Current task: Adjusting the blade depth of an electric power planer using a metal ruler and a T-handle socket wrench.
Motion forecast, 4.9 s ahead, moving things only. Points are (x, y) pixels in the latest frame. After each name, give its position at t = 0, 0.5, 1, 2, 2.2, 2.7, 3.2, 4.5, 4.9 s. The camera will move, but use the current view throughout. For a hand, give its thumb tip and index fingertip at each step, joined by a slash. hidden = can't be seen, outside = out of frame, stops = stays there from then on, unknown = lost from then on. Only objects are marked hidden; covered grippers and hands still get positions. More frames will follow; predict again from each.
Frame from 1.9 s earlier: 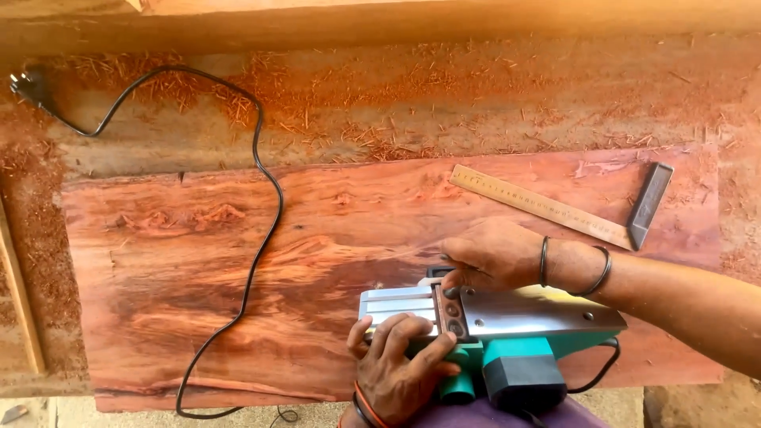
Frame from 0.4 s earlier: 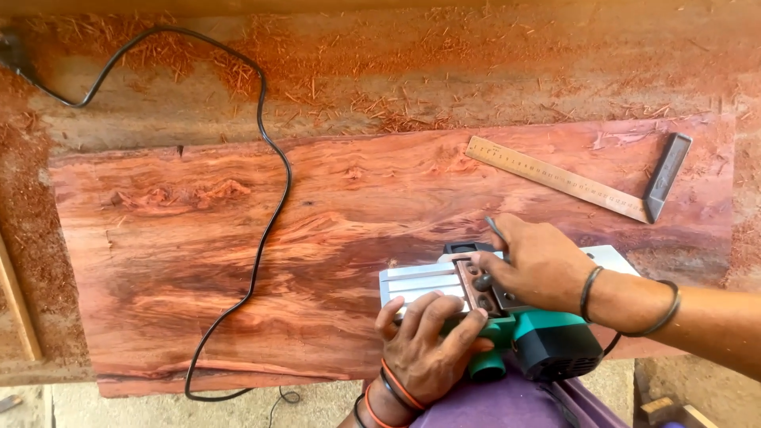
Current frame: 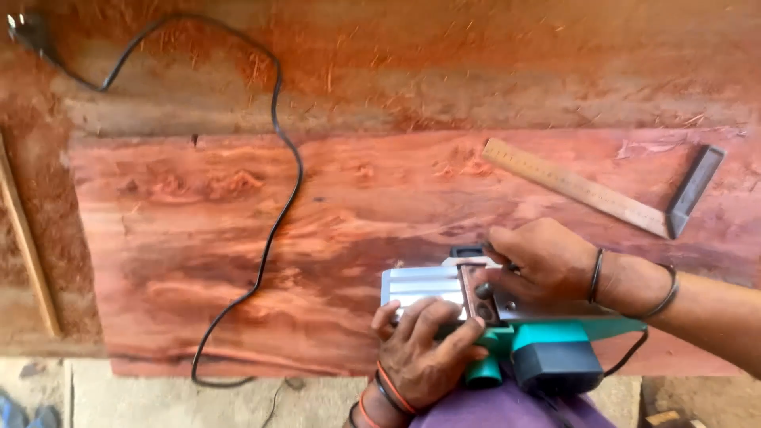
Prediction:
teal electric power planer: (511, 319) (513, 325) (504, 331) (502, 332) (502, 332) (509, 330) (516, 330) (533, 341) (516, 327)
T-handle socket wrench: (495, 278) (493, 282) (505, 294) (490, 305) (502, 296) (513, 294) (513, 302) (513, 309) (517, 267)
right hand: (481, 283)/(503, 264) (529, 297)/(495, 294) (507, 281)/(509, 268) (481, 295)/(496, 273) (490, 289)/(502, 268) (490, 295)/(503, 274) (492, 301)/(511, 286) (538, 308)/(521, 305) (559, 294)/(531, 295)

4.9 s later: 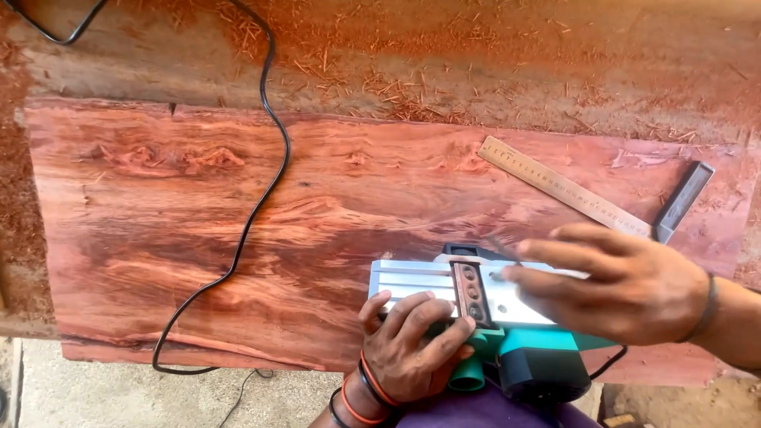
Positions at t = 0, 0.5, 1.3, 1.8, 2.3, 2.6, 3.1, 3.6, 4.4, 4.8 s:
teal electric power planer: (505, 321) (515, 310) (522, 306) (520, 302) (507, 304) (492, 306) (481, 309) (502, 318) (523, 342) (504, 331)
T-handle socket wrench: (511, 262) (661, 258) (644, 299) (646, 290) stops
left hand: (471, 342)/(471, 320) (501, 369)/(461, 286) (525, 385)/(478, 270) (501, 398)/(487, 348) (435, 328)/(422, 303) (429, 330)/(415, 294) (415, 327)/(404, 291) (438, 335)/(431, 288) (350, 319)/(335, 290) (329, 298)/(319, 295)
right hand: (552, 292)/(524, 290) (681, 259)/(670, 248) (649, 297)/(647, 292) (643, 293)/(658, 291) (605, 311)/(610, 285) (505, 316)/(481, 280) (522, 330)/(500, 325) (546, 339)/(539, 324) (495, 319)/(495, 309) (484, 293)/(486, 283)

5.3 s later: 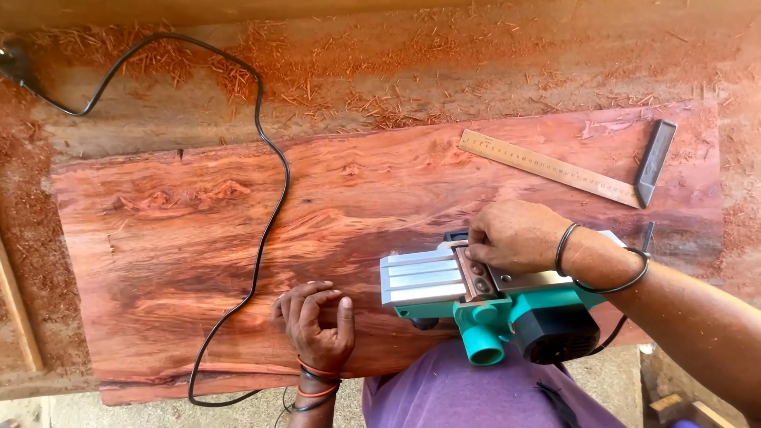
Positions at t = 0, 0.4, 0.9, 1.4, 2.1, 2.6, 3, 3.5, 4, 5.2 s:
teal electric power planer: (502, 295) (502, 295) (500, 296) (500, 298) (499, 297) (500, 297) (508, 297) (528, 294) (518, 292) (521, 291)
left hand: (347, 297)/(339, 297) (347, 297)/(337, 296) (347, 295)/(339, 295) (346, 295)/(338, 295) (346, 294)/(337, 296) (345, 293)/(337, 292) (455, 315)/(459, 286) (482, 317)/(487, 284) (470, 273)/(464, 273) (473, 268)/(468, 262)
right hand: (474, 252)/(484, 252) (471, 255)/(480, 255) (473, 270)/(483, 261) (481, 290)/(489, 281) (479, 272)/(482, 262) (480, 269)/(479, 261) (509, 255)/(499, 228) (586, 253)/(590, 230) (581, 253)/(586, 231) (579, 251)/(585, 230)

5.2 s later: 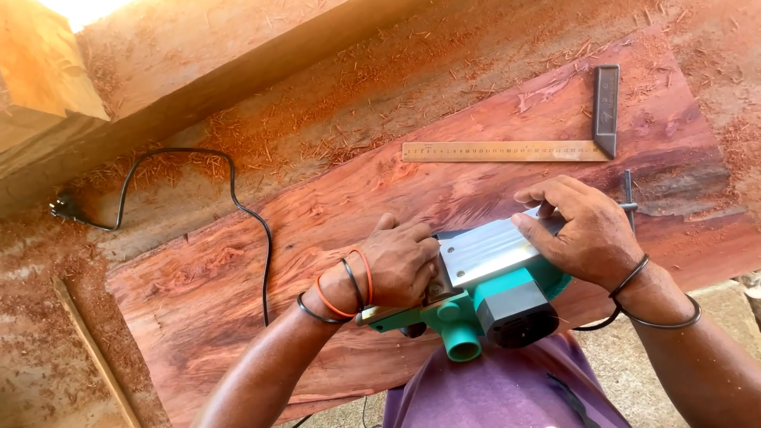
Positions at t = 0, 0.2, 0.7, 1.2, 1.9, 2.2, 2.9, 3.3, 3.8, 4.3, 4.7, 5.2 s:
right hand: (519, 221)/(524, 199) (518, 222)/(523, 200) (516, 220)/(522, 198) (516, 219)/(520, 198) (519, 221)/(520, 200) (518, 222)/(520, 200) (519, 222)/(521, 200) (519, 224)/(522, 200) (520, 226)/(523, 201) (521, 225)/(524, 200) (529, 226)/(528, 200) (536, 230)/(530, 210)

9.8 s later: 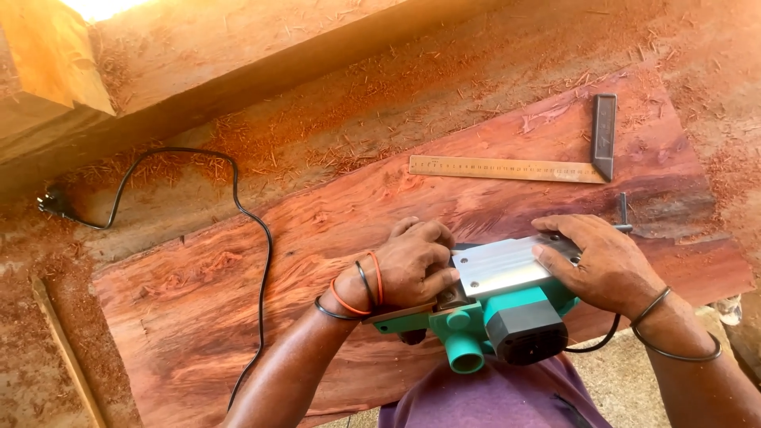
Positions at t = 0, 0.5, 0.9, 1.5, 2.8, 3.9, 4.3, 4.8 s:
left hand: (452, 280)/(442, 279) (444, 281)/(441, 275) (456, 278)/(442, 277) (440, 285)/(443, 272) (368, 232)/(366, 224) (404, 298)/(381, 253) (450, 318)/(429, 248) (454, 321)/(430, 262)
right hand: (539, 253)/(539, 226) (538, 255)/(539, 228) (537, 255)/(536, 228) (536, 261)/(539, 233) (468, 315)/(451, 282) (475, 318)/(464, 291) (501, 297)/(490, 262) (513, 294)/(504, 257)

